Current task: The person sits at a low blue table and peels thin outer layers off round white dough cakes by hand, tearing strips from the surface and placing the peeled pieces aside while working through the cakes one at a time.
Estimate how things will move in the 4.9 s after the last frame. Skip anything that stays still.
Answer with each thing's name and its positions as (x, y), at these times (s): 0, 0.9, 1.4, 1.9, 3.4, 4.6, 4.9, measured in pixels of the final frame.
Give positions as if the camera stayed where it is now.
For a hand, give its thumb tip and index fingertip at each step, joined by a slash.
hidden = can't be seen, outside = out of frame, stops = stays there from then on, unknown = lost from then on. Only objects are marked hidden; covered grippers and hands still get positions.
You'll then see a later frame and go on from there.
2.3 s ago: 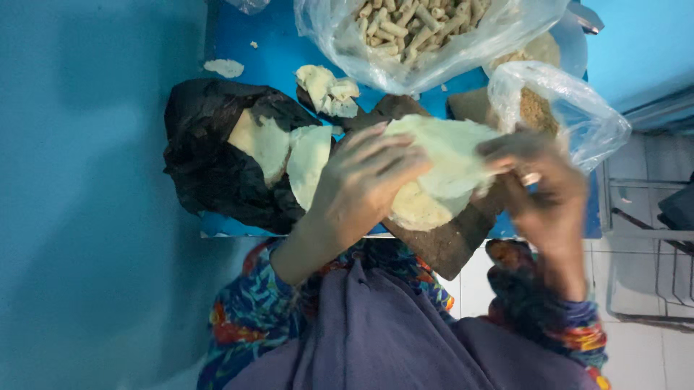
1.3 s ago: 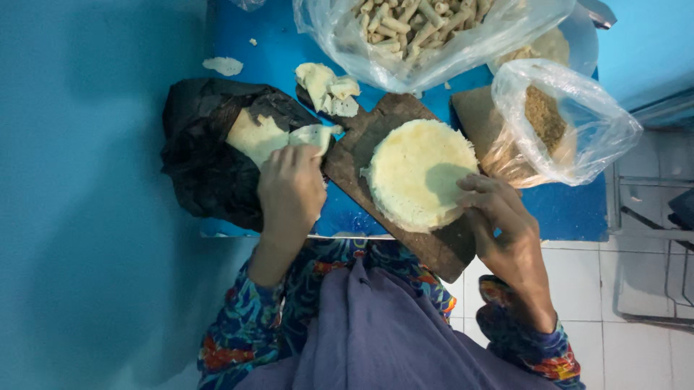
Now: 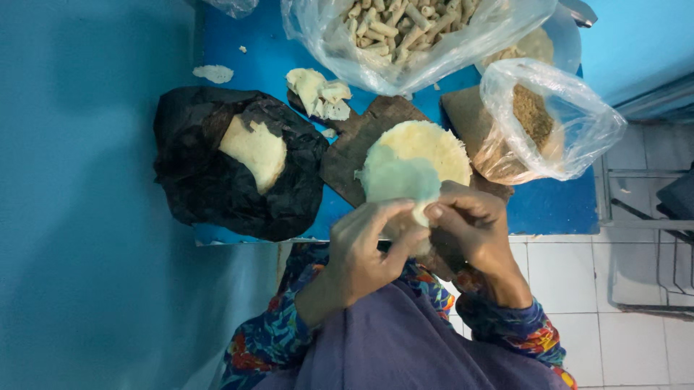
thin layered dough wrapper: (403, 195) (393, 203) (405, 213) (416, 232) (383, 188) (402, 225) (405, 226)
left hand: (420, 227)/(408, 204) (401, 226)/(396, 222) (393, 214)/(371, 183) (391, 226)/(384, 222) (395, 229)/(392, 203) (355, 210)/(362, 206) (392, 213)/(385, 204)
right hand: (433, 210)/(425, 209) (421, 225)/(414, 223) (459, 237)/(437, 233) (468, 209)/(451, 216) (409, 240)/(415, 220) (449, 201)/(446, 202) (442, 199)/(433, 195)

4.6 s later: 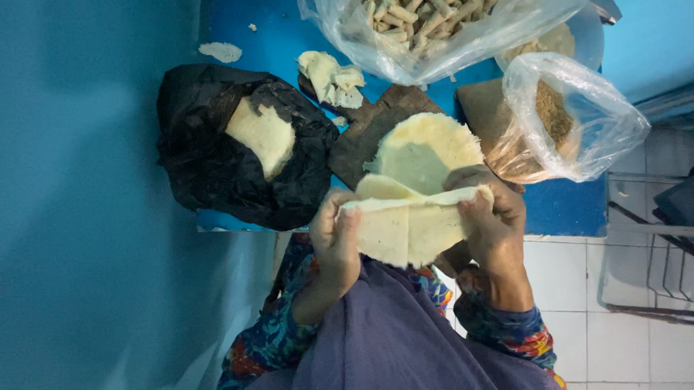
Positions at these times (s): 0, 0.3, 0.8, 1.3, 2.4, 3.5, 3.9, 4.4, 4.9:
thin layered dough wrapper: (410, 220) (411, 220) (428, 211) (413, 217) (446, 222) (428, 172) (426, 174) (421, 182) (420, 183)
left hand: (360, 202)/(367, 198) (397, 206)/(390, 197) (403, 220)/(386, 194) (390, 205)/(387, 194) (387, 208)/(398, 196) (401, 217)/(401, 198) (398, 214)/(402, 201) (405, 222)/(407, 206) (403, 205)/(403, 198)
right hand: (455, 197)/(452, 198) (447, 195)/(438, 190) (485, 183)/(468, 185) (414, 222)/(421, 207) (463, 213)/(465, 210) (450, 169)/(461, 128) (457, 180)/(478, 125) (436, 238)/(433, 215) (447, 222)/(447, 212)

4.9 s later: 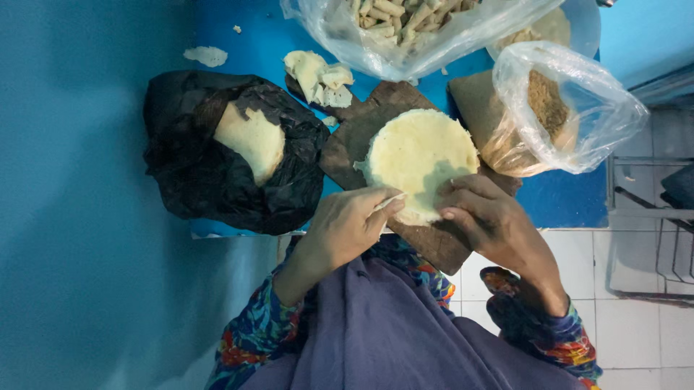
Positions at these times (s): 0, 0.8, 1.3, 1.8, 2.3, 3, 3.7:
thin layered dough wrapper: (416, 179) (416, 215) (447, 134) (418, 164) stops
left hand: (400, 202)/(400, 194) (411, 233)/(417, 163) (397, 151)/(403, 94) (413, 220)/(439, 192) (379, 166)/(373, 143) (385, 161)/(377, 144) (419, 199)/(414, 177)
right hand: (446, 217)/(446, 207) (445, 213)/(442, 206) (502, 143)/(503, 133) (469, 166)/(459, 157) (493, 180)/(473, 180) (446, 145)/(453, 139) (445, 150)/(457, 111)

